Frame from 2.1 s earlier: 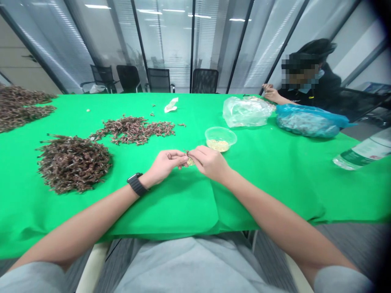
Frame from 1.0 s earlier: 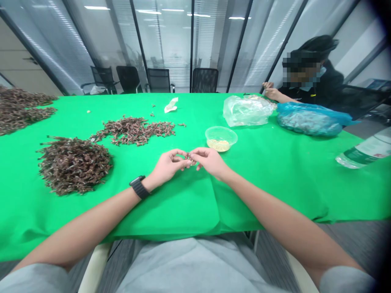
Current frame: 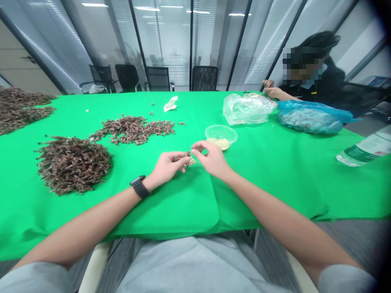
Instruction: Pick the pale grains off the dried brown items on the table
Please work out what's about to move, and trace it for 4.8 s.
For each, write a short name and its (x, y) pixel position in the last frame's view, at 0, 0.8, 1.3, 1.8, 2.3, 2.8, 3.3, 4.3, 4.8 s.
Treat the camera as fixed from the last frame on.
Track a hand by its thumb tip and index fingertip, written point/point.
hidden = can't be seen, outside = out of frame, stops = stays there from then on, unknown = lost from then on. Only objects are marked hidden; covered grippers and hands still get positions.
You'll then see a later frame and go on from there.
left hand: (192, 159)/(192, 161) (191, 157)/(194, 158) (191, 157)/(192, 157) (191, 160)/(191, 156) (191, 160)/(191, 157) (192, 158)/(193, 154) (188, 161)/(191, 153) stops
right hand: (192, 151)/(191, 150) (191, 154)/(190, 157) (191, 153)/(191, 155) (191, 154)/(191, 158) (190, 154)/(191, 156) (192, 154)/(190, 156) (188, 153)/(189, 158) (189, 159)/(184, 157) (187, 158)/(183, 156)

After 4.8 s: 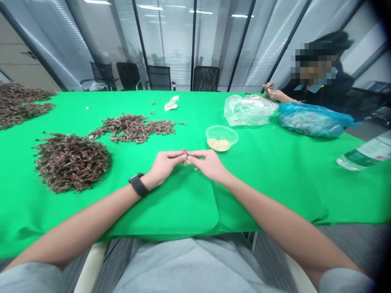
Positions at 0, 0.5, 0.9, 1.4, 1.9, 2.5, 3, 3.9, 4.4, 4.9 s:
left hand: (189, 157)/(188, 153) (191, 158)/(190, 156) (194, 161)/(192, 160) (187, 160)/(192, 159) (190, 161)/(194, 161) (192, 161)/(194, 160) (192, 161)/(194, 159) (194, 163)/(194, 160) (193, 163)/(192, 164) (193, 162)/(192, 164)
right hand: (187, 158)/(183, 156) (190, 157)/(187, 154) (190, 158)/(189, 160) stops

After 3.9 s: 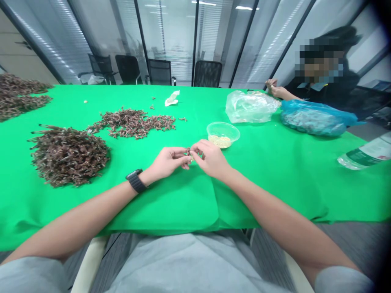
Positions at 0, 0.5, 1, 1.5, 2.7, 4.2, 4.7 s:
right hand: (193, 153)/(192, 155) (189, 151)/(191, 153) (192, 152)/(192, 154) (189, 151)/(193, 155) (192, 152)/(192, 154) (193, 157)/(195, 161) (194, 158)/(200, 165)

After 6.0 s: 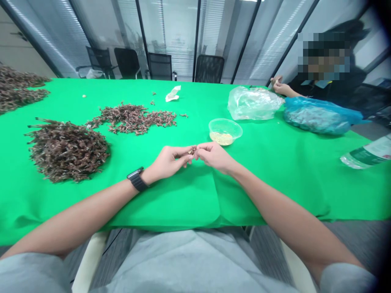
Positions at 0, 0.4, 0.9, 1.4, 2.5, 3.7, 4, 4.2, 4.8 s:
left hand: (195, 158)/(199, 154) (194, 159)/(198, 149) (195, 156)/(198, 154) (193, 158)/(198, 151) (193, 158)/(197, 152) (194, 157)/(198, 153) (194, 156)/(198, 151) (194, 153)/(196, 153) (194, 156)/(193, 161)

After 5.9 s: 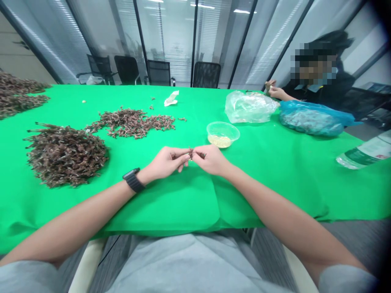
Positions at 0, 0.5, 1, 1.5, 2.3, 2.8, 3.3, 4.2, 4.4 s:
left hand: (192, 158)/(195, 157) (193, 158)/(196, 159) (193, 159)/(194, 164) (190, 153)/(192, 155) (190, 153)/(187, 159) (190, 153)/(188, 158) (192, 155)/(188, 159) (191, 153)/(186, 160) (191, 154)/(186, 161)
right hand: (193, 156)/(198, 164) (193, 157)/(197, 165) (193, 156)/(192, 165) (195, 151)/(195, 159) (191, 153)/(189, 156) (191, 157)/(193, 164) (191, 160)/(192, 165) (191, 156)/(192, 160) (190, 156)/(192, 160)

